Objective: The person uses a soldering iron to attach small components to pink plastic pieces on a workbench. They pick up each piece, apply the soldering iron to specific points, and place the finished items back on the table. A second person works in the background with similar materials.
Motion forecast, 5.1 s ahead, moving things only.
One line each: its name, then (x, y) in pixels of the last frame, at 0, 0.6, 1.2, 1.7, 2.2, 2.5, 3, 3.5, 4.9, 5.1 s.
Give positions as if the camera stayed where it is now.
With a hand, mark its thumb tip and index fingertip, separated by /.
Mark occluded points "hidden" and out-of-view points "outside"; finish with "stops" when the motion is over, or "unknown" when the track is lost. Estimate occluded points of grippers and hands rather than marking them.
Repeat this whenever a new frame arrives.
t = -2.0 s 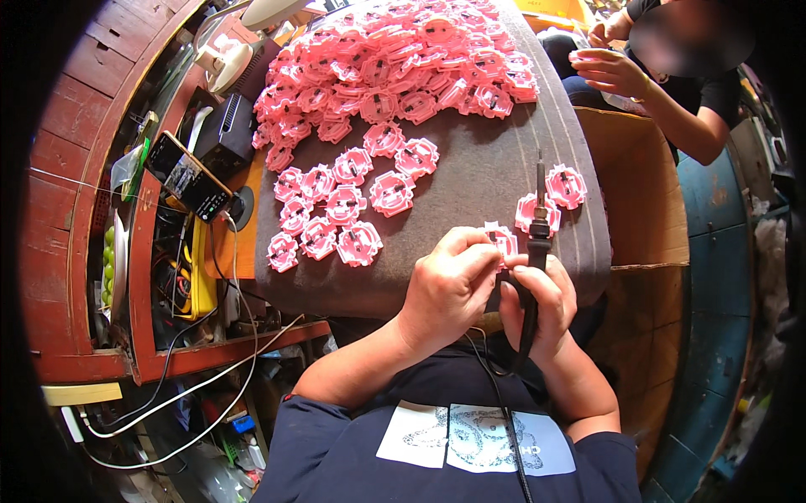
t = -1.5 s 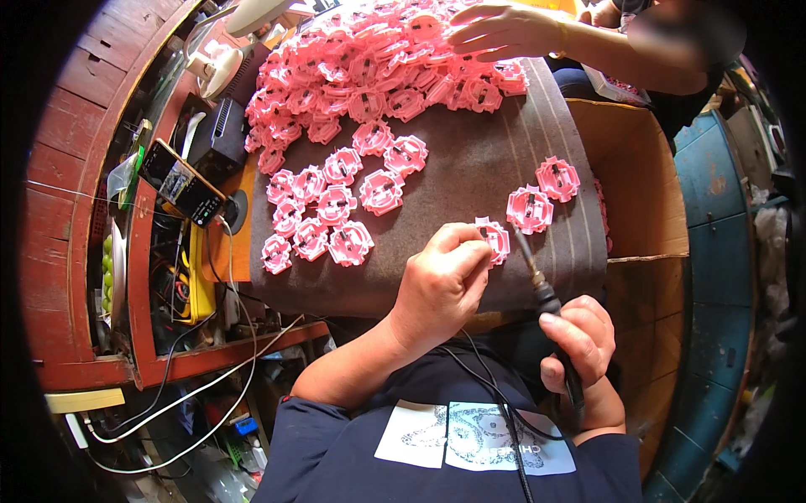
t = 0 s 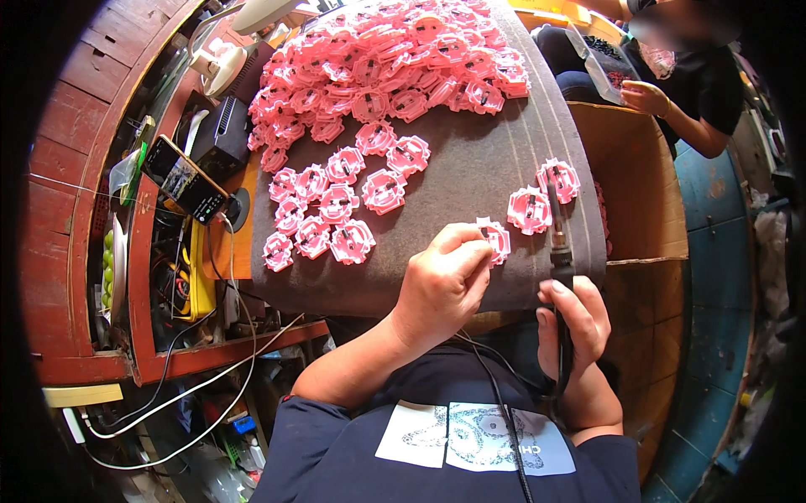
black soldering iron: (562, 264) (526, 216) (518, 213) (528, 205) (543, 224) (514, 223) (518, 221) (509, 241) (520, 320) (520, 321)
pink plastic piece: (490, 241) (492, 241) (493, 240) (491, 234) (527, 203) stops
pink plastic piece: (384, 190) (384, 190) (384, 190) (393, 195) (453, 225) (482, 240) stops
left hand: (485, 262)/(491, 251) (487, 262)/(493, 249) (484, 261)/(493, 247) (401, 224)/(393, 193) (444, 262)/(455, 228) (477, 271)/(485, 244) (474, 266)/(490, 251) (473, 264)/(484, 253) stops
right hand: (534, 303)/(550, 282) (493, 270)/(504, 232) (492, 269)/(502, 230) (495, 256)/(509, 222) (497, 273)/(520, 246) (492, 269)/(497, 255) (493, 264)/(501, 243) (484, 284)/(487, 270) (524, 353)/(521, 327) (524, 353)/(522, 328)

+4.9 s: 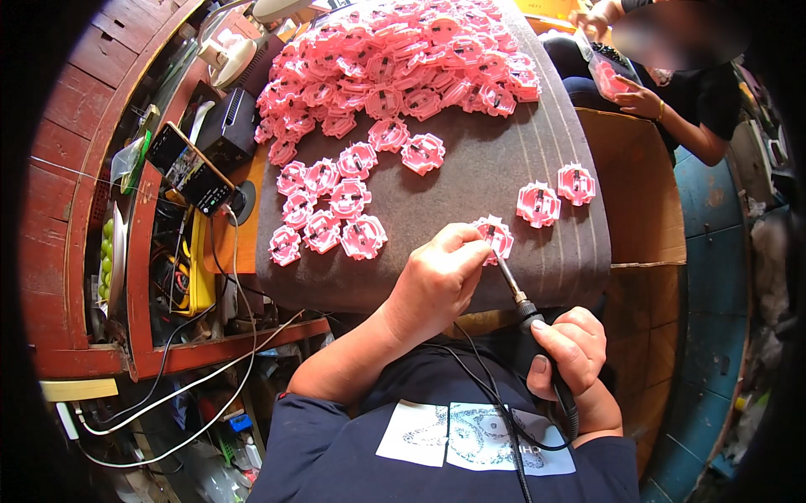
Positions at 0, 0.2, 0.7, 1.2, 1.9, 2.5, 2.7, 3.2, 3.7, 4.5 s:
black soldering iron: (530, 317) (530, 318) (532, 315) (534, 313) (531, 314) (549, 258) (546, 247) (547, 228) stops
right hand: (533, 349)/(532, 324) (533, 349)/(533, 325) (535, 347)/(539, 317) (535, 348)/(540, 317) (533, 348)/(538, 318) (524, 301)/(539, 277) (516, 292)/(528, 270) (505, 275)/(523, 249) stops

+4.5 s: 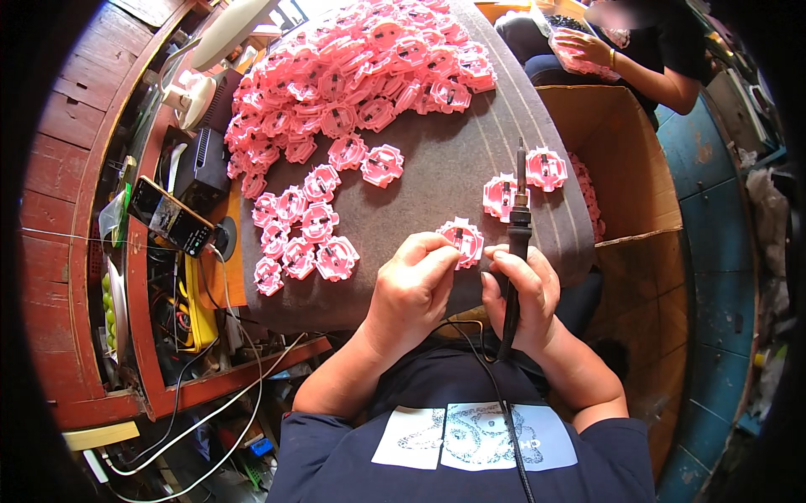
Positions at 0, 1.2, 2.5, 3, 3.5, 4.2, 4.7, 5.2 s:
black soldering iron: (520, 226) (518, 225) (501, 219) (499, 236) (522, 253) (513, 317) (511, 318) (523, 309)
pink plastic piece: (460, 243) (486, 202) stops
pink plastic piece: (382, 165) (443, 233) (458, 246) stops
right hand: (487, 274)/(496, 254) (478, 278)/(490, 257) (479, 271)/(480, 247) (468, 287)/(472, 272) (502, 323)/(522, 272) (519, 349)/(516, 331) (520, 349)/(512, 332) (520, 350)/(527, 327)

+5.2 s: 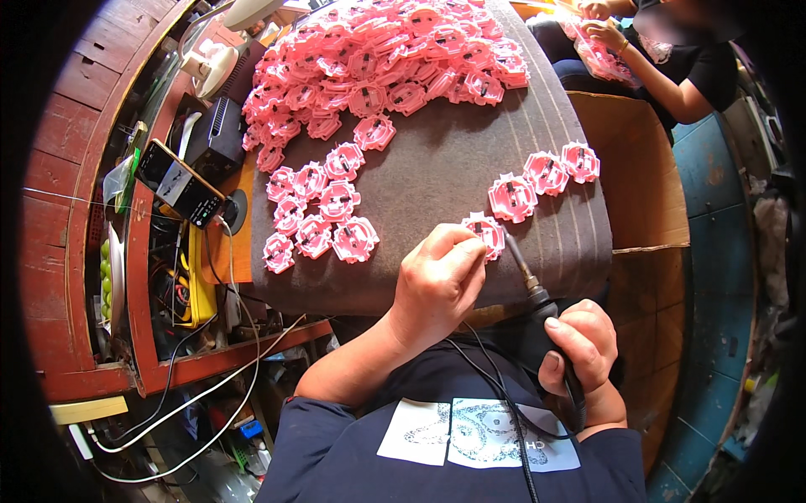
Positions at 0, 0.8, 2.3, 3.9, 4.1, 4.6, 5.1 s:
black soldering iron: (543, 306) (551, 257) (533, 213) (480, 280) (481, 306) (476, 332) (518, 307)
pink plastic piece: (482, 236) (483, 237) (482, 237) (557, 178) stops
left hand: (479, 258)/(483, 248) (479, 258)/(484, 247) (480, 257)/(485, 244) (509, 328)/(520, 309) (517, 358)/(526, 339) (507, 373)/(513, 348) (523, 333)/(543, 319)
right hand: (536, 347)/(547, 324) (521, 297)/(531, 283) (496, 271)/(504, 236) (488, 338)/(512, 335) (503, 365)/(520, 370) (504, 403)/(526, 407) (518, 365)/(541, 351)

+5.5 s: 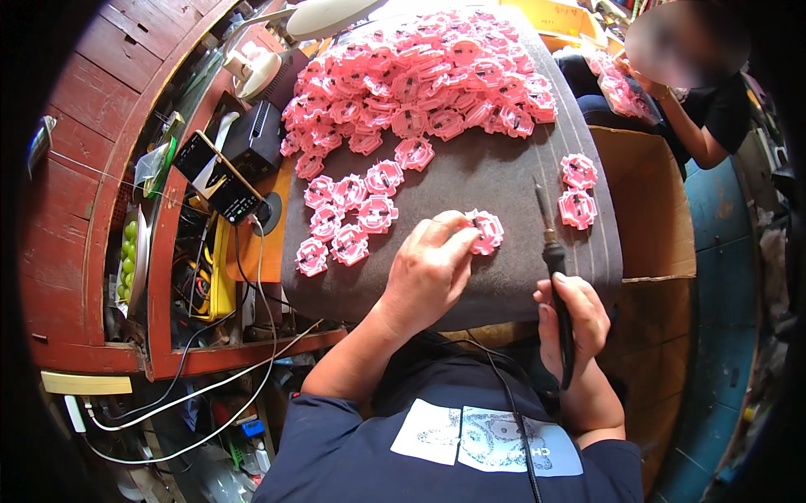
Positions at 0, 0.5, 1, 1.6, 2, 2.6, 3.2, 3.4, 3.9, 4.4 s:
black soldering iron: (554, 257) (539, 243) (541, 228) (545, 252) (538, 241) (554, 291) (547, 324) (545, 326) (544, 328) (560, 320)
pink plastic piece: (481, 233) (501, 260) stops
left hand: (466, 256)/(475, 233) (483, 284)/(492, 266) (500, 284)/(511, 266) (503, 277)/(508, 264) (504, 277)/(511, 265) (497, 282)/(503, 268) stops
right hand: (538, 304)/(552, 278) (511, 287)/(512, 280) (517, 278)/(521, 263) (511, 298)/(516, 285) (509, 293)/(512, 275) (549, 364)/(566, 303) (551, 359)/(557, 342) (553, 361)/(557, 345) (552, 359)/(553, 344) (559, 363)/(570, 341)

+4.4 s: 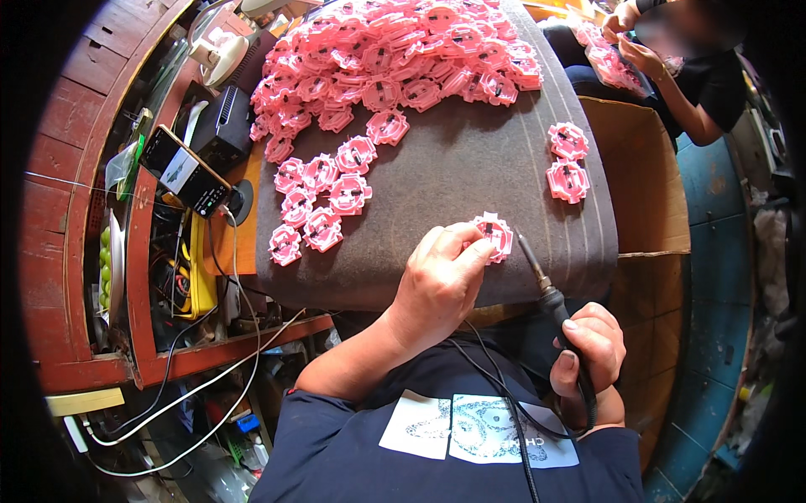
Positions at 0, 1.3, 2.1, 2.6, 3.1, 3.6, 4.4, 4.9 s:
black soldering iron: (553, 304) (544, 231) (547, 203) (600, 193) (545, 219) (528, 215) (535, 235) (523, 219)
pink plastic piece: (490, 236) (490, 238) (488, 238) (529, 202) stops
pink plastic piece: (350, 194) (350, 194) (350, 194) (419, 210) (454, 232) (466, 239) stops
left hand: (477, 260)/(488, 248) (479, 261)/(492, 245) (400, 231)/(396, 207) (426, 238)/(422, 214) (454, 260)/(456, 229) (464, 277)/(474, 245) (471, 261)/(471, 246) (470, 261)/(471, 242)
right hand: (553, 350)/(565, 327) (513, 281)/(519, 268) (497, 263)/(509, 231) (528, 240)/(554, 206) (488, 281)/(505, 253) (479, 270)/(485, 251) (479, 279)/(485, 270) (479, 271)/(483, 257)

